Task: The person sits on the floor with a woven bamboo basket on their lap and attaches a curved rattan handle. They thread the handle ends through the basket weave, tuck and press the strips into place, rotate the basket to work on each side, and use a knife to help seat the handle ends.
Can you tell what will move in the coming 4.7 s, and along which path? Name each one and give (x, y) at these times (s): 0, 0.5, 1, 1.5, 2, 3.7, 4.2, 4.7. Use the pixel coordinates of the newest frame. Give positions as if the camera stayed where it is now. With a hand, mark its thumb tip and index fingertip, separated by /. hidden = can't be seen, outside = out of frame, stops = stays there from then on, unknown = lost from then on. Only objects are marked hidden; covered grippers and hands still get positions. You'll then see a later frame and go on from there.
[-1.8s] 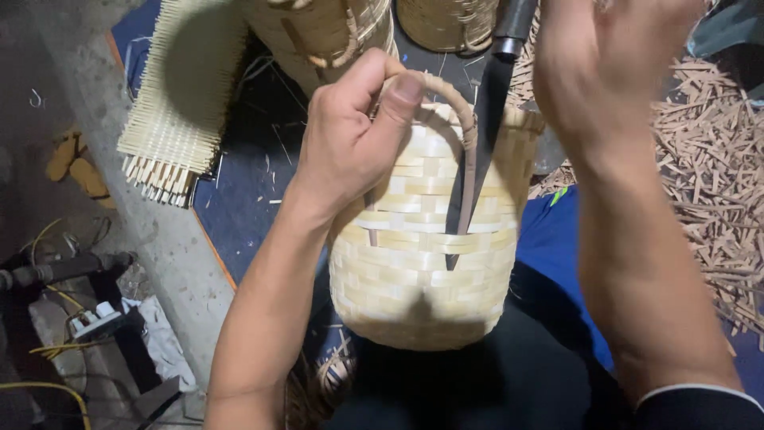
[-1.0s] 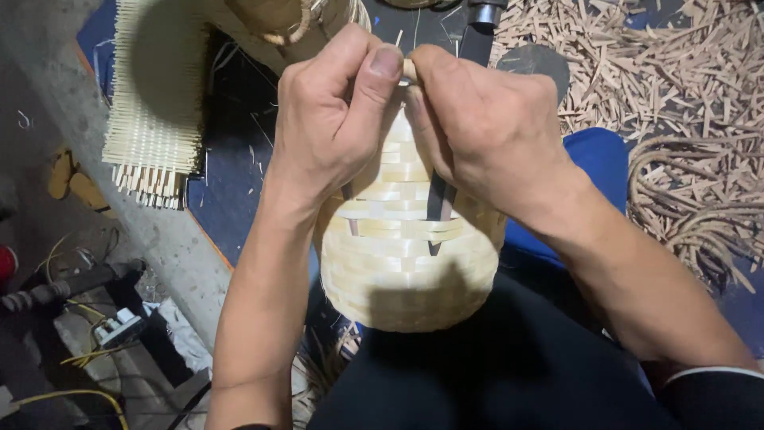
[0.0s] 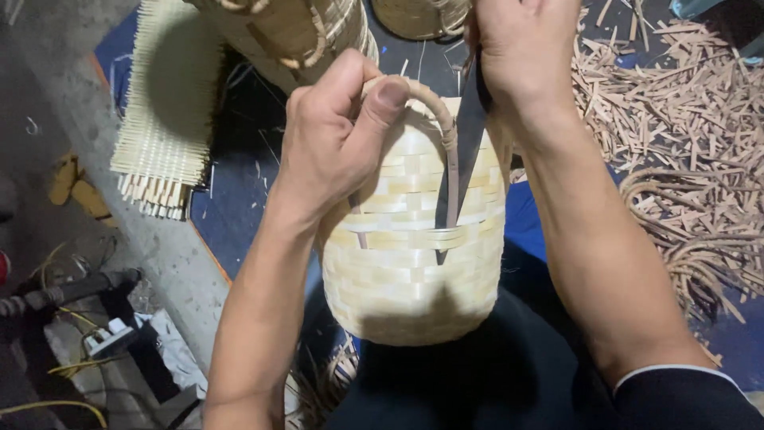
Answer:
woven bamboo basket: (415, 225) (436, 226) (430, 225) (418, 225) (421, 225) (399, 214) (393, 223) (413, 214)
curved rattan handle: (415, 88) (447, 98) (425, 82) (417, 76) (405, 87) (345, 110) (355, 106) (398, 81)
black-bladed knife: (473, 113) (453, 104) (514, 99) (542, 58) (542, 58) hidden (669, 178) (619, 146)
left hand: (400, 86)/(382, 106) (435, 98)/(413, 113) (388, 78)/(386, 99) (402, 75)/(391, 89) (363, 89)/(402, 107) (316, 100)/(329, 98) (331, 100)/(347, 106) (378, 83)/(383, 89)
right hand: outside/(476, 15) (422, 1)/(429, 29) outside/(505, 14) (434, 107)/(454, 89) (419, 100)/(433, 90) unknown

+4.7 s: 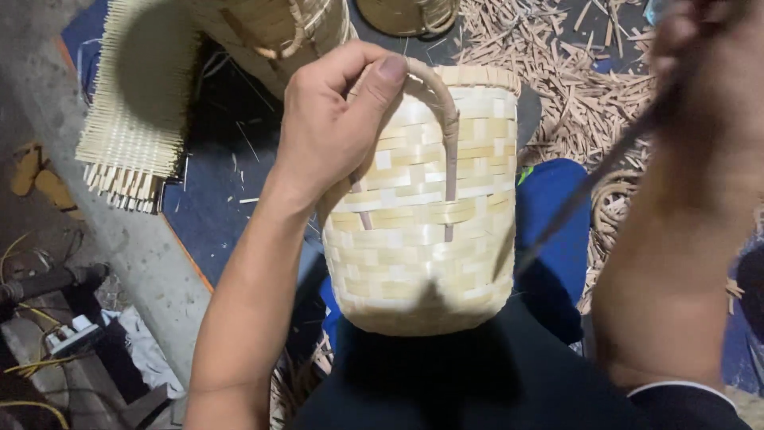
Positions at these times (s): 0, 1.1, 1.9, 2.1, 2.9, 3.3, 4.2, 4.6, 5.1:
woven bamboo basket: (423, 203) (447, 211) (440, 217) (436, 221) (432, 217) (431, 221) (495, 182) (503, 202) (499, 198)
curved rattan handle: (418, 69) (448, 89) (450, 106) (463, 118) (420, 140) (422, 138) (382, 213) (377, 269) (390, 247)
black-bladed knife: (621, 149) hidden (499, 154) (496, 155) (481, 150) (489, 145) (602, 299) (615, 382) (615, 382)
left hand: (400, 69)/(401, 77) (433, 83)/(431, 84) (439, 103)/(437, 93) (444, 115)/(450, 76) (419, 138)/(393, 128) (426, 142)/(415, 123) (378, 219)/(364, 171) (385, 239)/(403, 215) (421, 193)/(470, 173)

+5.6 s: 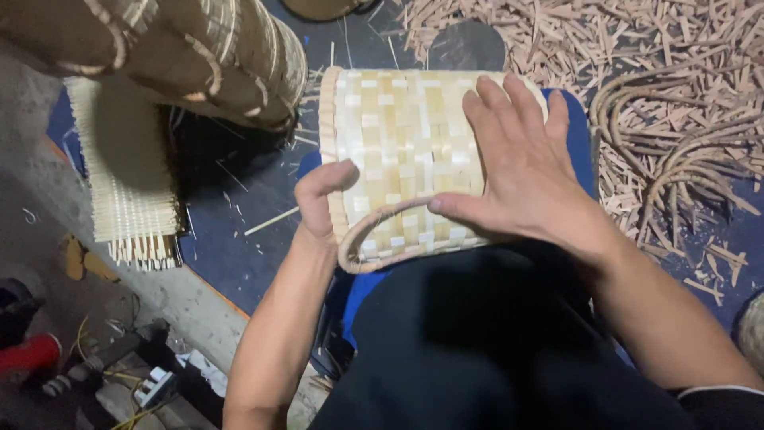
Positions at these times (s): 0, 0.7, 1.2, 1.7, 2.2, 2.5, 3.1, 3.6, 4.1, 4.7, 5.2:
woven bamboo basket: (432, 167) (440, 156) (446, 155) (441, 153) (439, 154) (454, 174) (448, 158) (451, 169) (459, 166) stops
curved rattan handle: (347, 253) (401, 290) (414, 290) (405, 289) (408, 291) (378, 282) (356, 202) (358, 206) (372, 207) stops
left hand: (341, 170)/(391, 140) (364, 226)/(425, 179) (385, 228)/(436, 186) (367, 226)/(418, 172) (375, 229)/(428, 176) (368, 202)/(411, 169) (333, 194)/(365, 175) (396, 207)/(364, 185) (407, 201)/(369, 196) (413, 206)/(375, 197) (407, 209)/(376, 201)
right hand: (437, 213)/(475, 102) (482, 228)/(478, 202) (483, 235)/(476, 203) (486, 229)/(488, 202) (487, 231)/(484, 203) (540, 208)/(550, 175) (528, 99)/(518, 67) (533, 146)/(534, 94) (531, 160)/(537, 98) stops

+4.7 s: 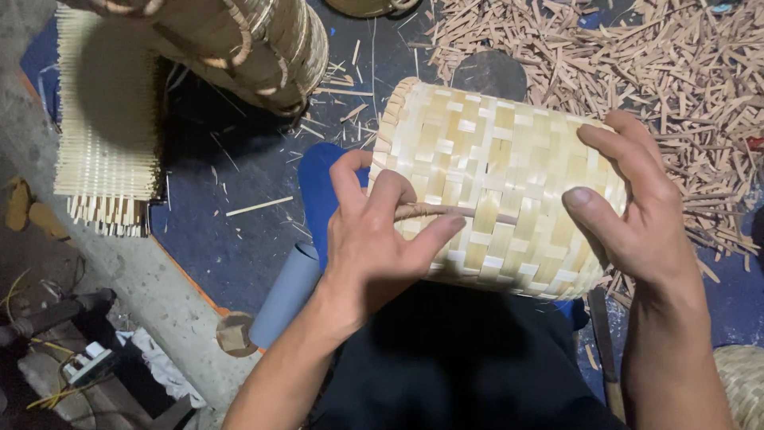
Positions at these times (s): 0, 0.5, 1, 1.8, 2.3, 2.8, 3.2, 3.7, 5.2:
woven bamboo basket: (501, 191) (503, 190) (372, 203) (424, 209) (417, 222) (417, 229) (414, 226) (420, 240) (436, 229)
curved rattan handle: (406, 211) (408, 213) (302, 168) (384, 76) (390, 104) (426, 94) (427, 91) (469, 110) (452, 165)
left hand: (448, 219)/(409, 201) (442, 221)/(410, 206) (345, 153)/(306, 129) (344, 134)/(358, 78) (348, 149)/(361, 103) (377, 189)/(389, 89) (376, 175)/(392, 91) (414, 181)/(430, 105) (448, 288)/(420, 210)
right hand: (573, 197)/(590, 139) (578, 203)/(597, 142) (515, 222)/(500, 191) (504, 37)/(515, 82) (494, 63)/(488, 86) (480, 202)/(469, 85) (490, 188)/(478, 81) (508, 134)/(486, 63) (457, 158)/(438, 161)

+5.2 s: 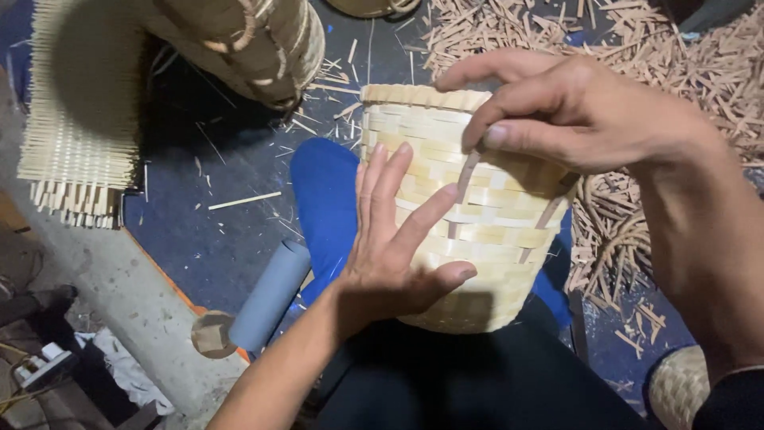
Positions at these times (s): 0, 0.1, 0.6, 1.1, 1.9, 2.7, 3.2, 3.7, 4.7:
woven bamboo basket: (466, 209) (467, 209) (478, 220) (471, 195) (456, 189) (466, 192) (466, 203) (461, 206) (494, 171)
curved rattan handle: (489, 146) (482, 150) (557, 131) (500, 138) (497, 146) (500, 118) (488, 137) (478, 156) (404, 123)
left hand: (470, 271)/(452, 189) (470, 272)/(451, 190) (465, 288)/(450, 215) (459, 269)/(435, 200) (461, 262)/(445, 194) (466, 174)/(433, 147) (455, 117)/(440, 68) (474, 92)/(445, 94) (399, 144)/(387, 88)
right hand: (497, 139)/(475, 142) (494, 145)/(473, 149) (611, 39)/(519, 95) (526, 150)/(476, 138) (522, 143)/(489, 151) (531, 110)/(489, 111) (511, 135)/(503, 110) (490, 148)/(480, 132) (529, 144)/(534, 69)

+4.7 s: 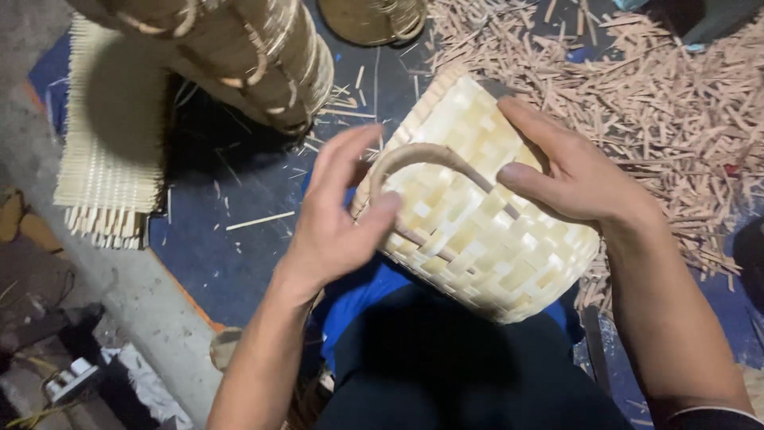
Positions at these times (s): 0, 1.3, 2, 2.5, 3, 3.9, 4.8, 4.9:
woven bamboo basket: (477, 201) (468, 187) (497, 187) (499, 187) (504, 188) (499, 193) stops
curved rattan handle: (384, 165) (389, 166) (421, 165) (426, 156) (436, 157) (403, 202) (435, 189) (437, 185)
left hand: (381, 185)/(368, 134) (430, 173)/(397, 159) (455, 161)/(423, 157) (453, 240)/(441, 215) (443, 238)/(433, 227) (452, 256)/(446, 246) (460, 192)/(443, 190) (462, 189)/(444, 188)
right hand: (506, 175)/(508, 105) (559, 156)/(552, 103) (588, 114)/(565, 96) (589, 113)/(562, 98) (595, 116)/(568, 100) (592, 135)/(565, 110) (601, 147)/(573, 117) (602, 146)/(573, 116)

